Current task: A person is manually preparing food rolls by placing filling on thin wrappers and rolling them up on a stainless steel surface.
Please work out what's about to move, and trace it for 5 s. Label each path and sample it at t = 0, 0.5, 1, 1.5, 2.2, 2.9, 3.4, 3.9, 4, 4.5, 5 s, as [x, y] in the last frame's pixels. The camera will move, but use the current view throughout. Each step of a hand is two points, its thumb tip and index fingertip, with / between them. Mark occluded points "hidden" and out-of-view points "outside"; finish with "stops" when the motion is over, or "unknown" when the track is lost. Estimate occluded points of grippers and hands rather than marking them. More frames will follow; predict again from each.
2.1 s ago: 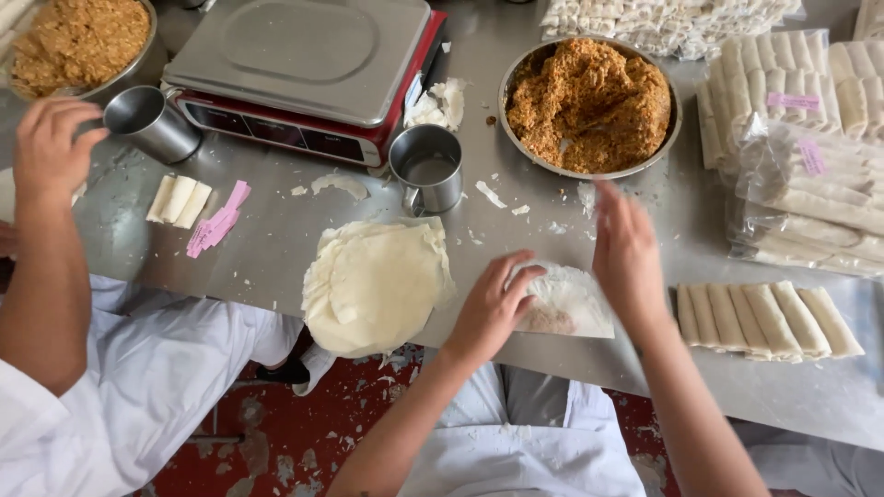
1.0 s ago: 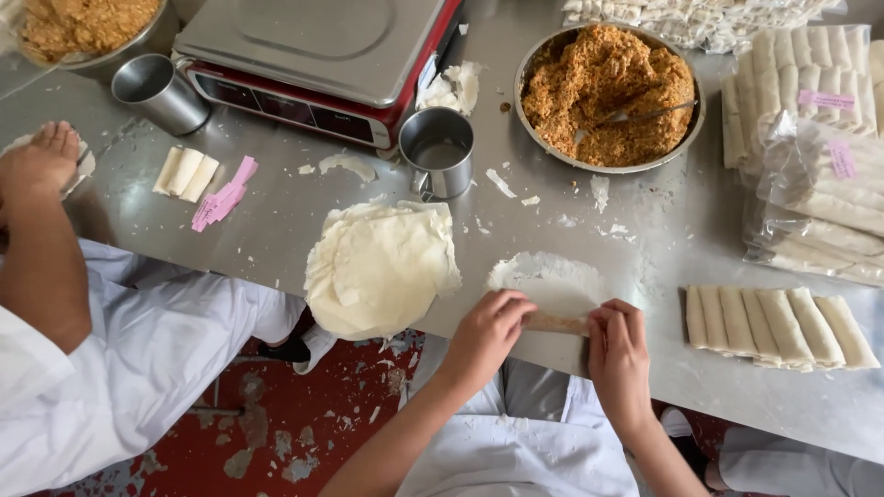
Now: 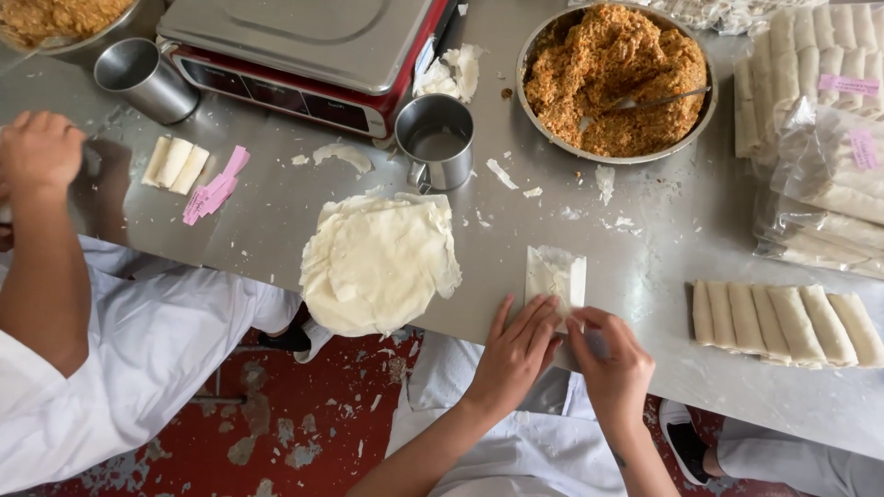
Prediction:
spring roll in thin white wrapper: [557, 301] [555, 310] [559, 289] [554, 271] [554, 275] [567, 375] [660, 382] hidden hidden hidden [860, 335]
thin white wrapper with orange filling: hidden hidden hidden hidden hidden hidden hidden [371, 252] [373, 257] [435, 438] [554, 348]
left hand: [556, 336]/[558, 314] [536, 322]/[543, 310] [545, 296]/[548, 287] [539, 281]/[549, 262] [553, 283]/[549, 270] [552, 380]/[560, 358] [561, 368]/[571, 351] [412, 296]/[408, 284] [412, 295]/[407, 285] [470, 359]/[483, 360] [520, 298]/[523, 269]
right hand: [572, 326]/[578, 317] [568, 331]/[562, 306] [565, 304]/[562, 285] [566, 283]/[559, 267] [562, 284]/[557, 267] [564, 397]/[567, 338] [674, 404]/[685, 350] unknown

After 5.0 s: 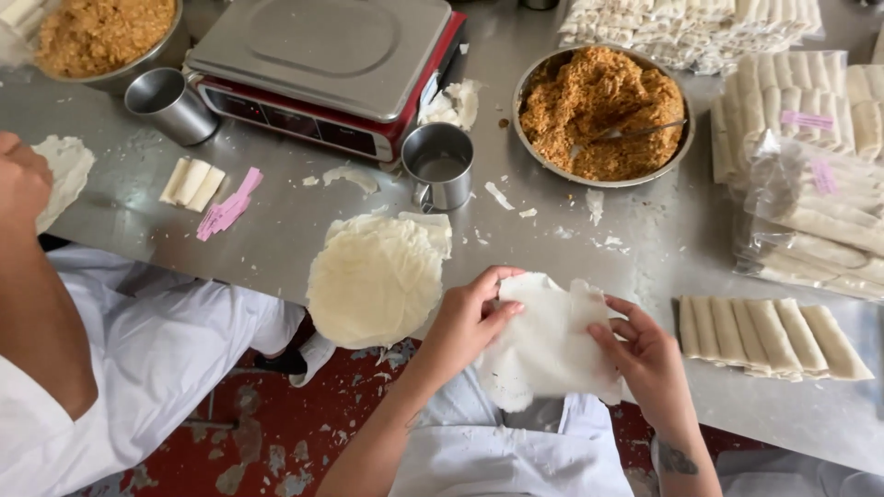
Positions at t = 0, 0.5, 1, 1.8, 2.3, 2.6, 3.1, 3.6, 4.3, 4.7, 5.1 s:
thin white wrapper with orange filling: [550, 342] [548, 325] [555, 358] [539, 317] stops
metal fork: [644, 128] [644, 128] [644, 128] [644, 128] [644, 128] [644, 128] [644, 128] [615, 131] [608, 134] [607, 155] [607, 280]
left hand: [518, 304]/[521, 276] [492, 348]/[508, 338] [524, 339]/[510, 338] [565, 341]/[558, 294] [563, 357]/[551, 312] [551, 377]/[515, 309] [537, 341]/[510, 301] [539, 321]/[520, 298] [541, 320]/[521, 294] [542, 320]/[523, 295] [526, 373]/[521, 312]
right hand: [597, 329]/[601, 301] [617, 367]/[595, 353] [608, 361]/[617, 350] [544, 266]/[546, 239] [405, 169]/[438, 192] [543, 299]/[524, 261] [580, 221]/[579, 218] [636, 142]/[639, 162] [632, 145]/[603, 137] [633, 162]/[617, 153] [632, 297]/[622, 283]

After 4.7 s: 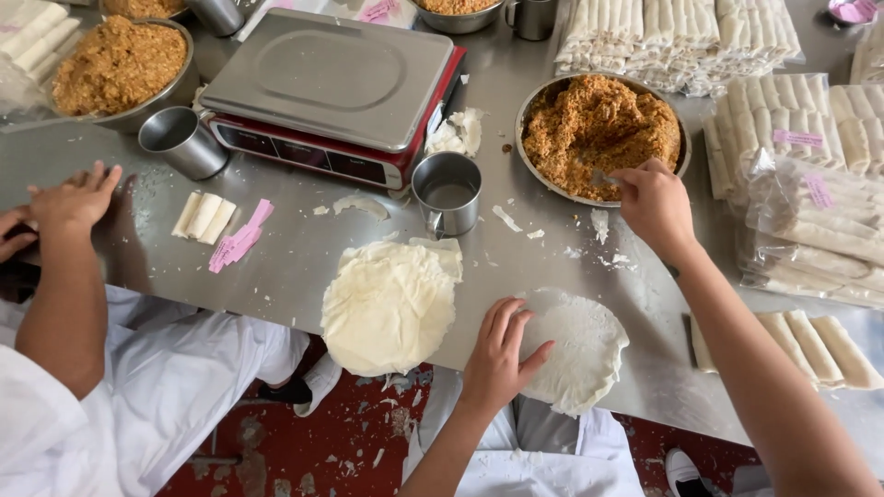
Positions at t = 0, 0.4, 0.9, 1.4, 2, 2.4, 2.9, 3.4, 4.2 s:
thin white wrapper with orange filling: [569, 349] [569, 349] [569, 349] [569, 349] [550, 341] [566, 323] [567, 347] [569, 337] [573, 324]
metal fork: [605, 178] [615, 300] [589, 383] [592, 381] [608, 319] [619, 180] stops
left hand: [552, 341]/[532, 317] [539, 395]/[532, 334] [522, 407]/[536, 343] [523, 412]/[531, 340] [540, 399]/[535, 360] [560, 331]/[560, 309] [528, 363]/[541, 337] [526, 342]/[533, 321] [555, 353]/[558, 350]
right hand: [631, 184]/[614, 175] [639, 316]/[629, 302] [604, 386]/[603, 382] [602, 386]/[597, 380] [633, 319]/[633, 333] [601, 308]/[597, 267] [587, 371]/[575, 355] [583, 346]/[583, 346] [580, 356]/[585, 344]

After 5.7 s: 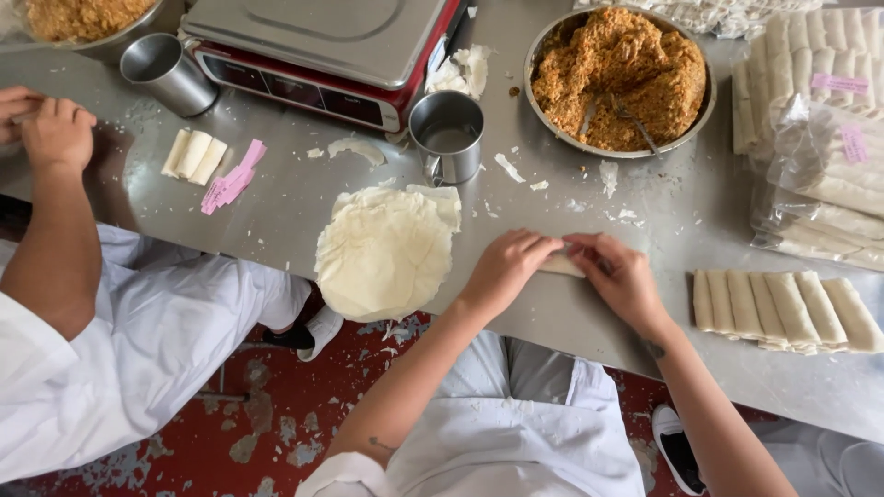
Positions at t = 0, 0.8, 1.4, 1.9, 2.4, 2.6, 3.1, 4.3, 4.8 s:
thin white wrapper with orange filling: [559, 262] [562, 322] [576, 339] [849, 317] hidden hidden hidden hidden hidden
pile of ragged cream wrappers: [385, 253] [385, 253] [385, 253] [385, 253] [385, 253] [385, 253] [385, 253] [358, 230] [375, 241]
small stack of round cream wrappers: hidden hidden hidden hidden [381, 252] [381, 254] [514, 353] [583, 217] [464, 261]
left hand: [551, 258]/[556, 246] [550, 325]/[555, 310] [561, 335]/[570, 327] [429, 300]/[428, 277] [411, 292]/[405, 291] [402, 294]/[398, 292] [454, 327]/[456, 324] [308, 249]/[316, 245] [465, 328]/[472, 315]
right hand: [568, 264]/[573, 256] [575, 324]/[566, 308] [582, 357]/[583, 296] [840, 327]/outside [757, 314]/[757, 309] [614, 326]/[600, 321] [550, 352]/[535, 341] [539, 281]/[547, 247] [540, 283]/[504, 277]

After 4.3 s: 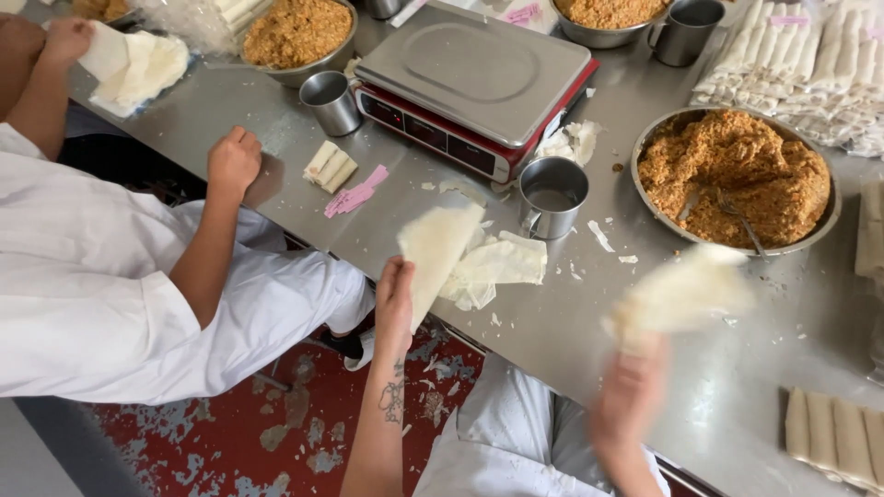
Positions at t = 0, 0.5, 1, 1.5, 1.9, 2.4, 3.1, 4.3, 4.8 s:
pile of ragged cream wrappers: [449, 258] [478, 269] stops
small stack of round cream wrappers: [680, 294] [546, 310] [612, 359] [617, 374] [620, 371] [619, 368] [616, 382] [611, 401] [612, 401]
left hand: [409, 264]/[414, 262] [536, 373]/[546, 361] [623, 416]/[620, 415] [649, 426]/[634, 414] [618, 394]/[637, 370] [613, 396]/[619, 387] [621, 362]/[596, 327] [627, 366]/[624, 337] [614, 369]/[623, 353]
right hand: [620, 346]/[635, 315] [617, 349]/[579, 335] [671, 424]/[655, 402] [653, 429]/[660, 405] [657, 421]/[661, 396] [644, 433]/[661, 450] [635, 388]/[704, 335] [645, 378]/[660, 349] [665, 382]/[662, 378]

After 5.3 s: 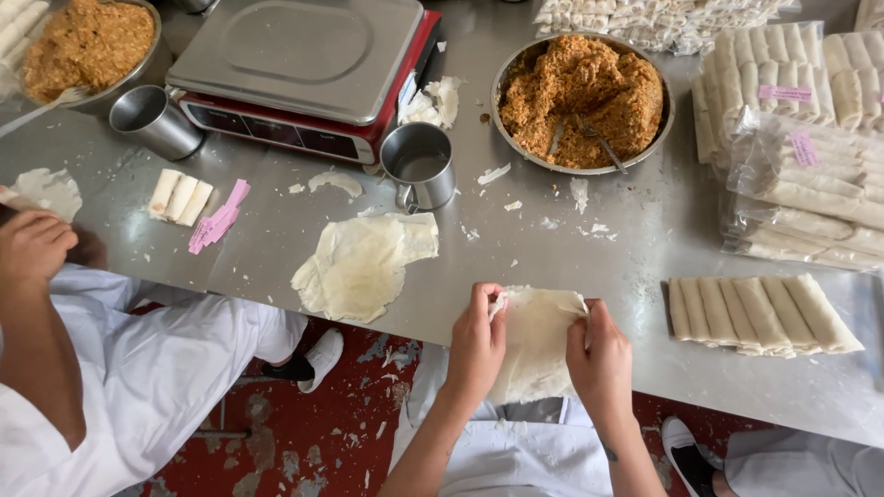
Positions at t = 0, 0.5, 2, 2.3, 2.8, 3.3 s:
small stack of round cream wrappers: [535, 345] [525, 349] [358, 276] [332, 259] stops
single translucent round wrapper: [536, 306] [530, 335] [247, 420] [437, 374] [559, 319] [536, 299]
left hand: [499, 310]/[501, 299] [481, 299]/[479, 298] [226, 411]/[218, 392] [346, 388]/[375, 344] [514, 327]/[518, 297] [547, 347]/[524, 280]
right hand: [586, 323]/[580, 326] [555, 324]/[558, 327] [394, 261]/[426, 207] [501, 354]/[488, 312] [598, 278]/[601, 258] [580, 279]/[578, 251]

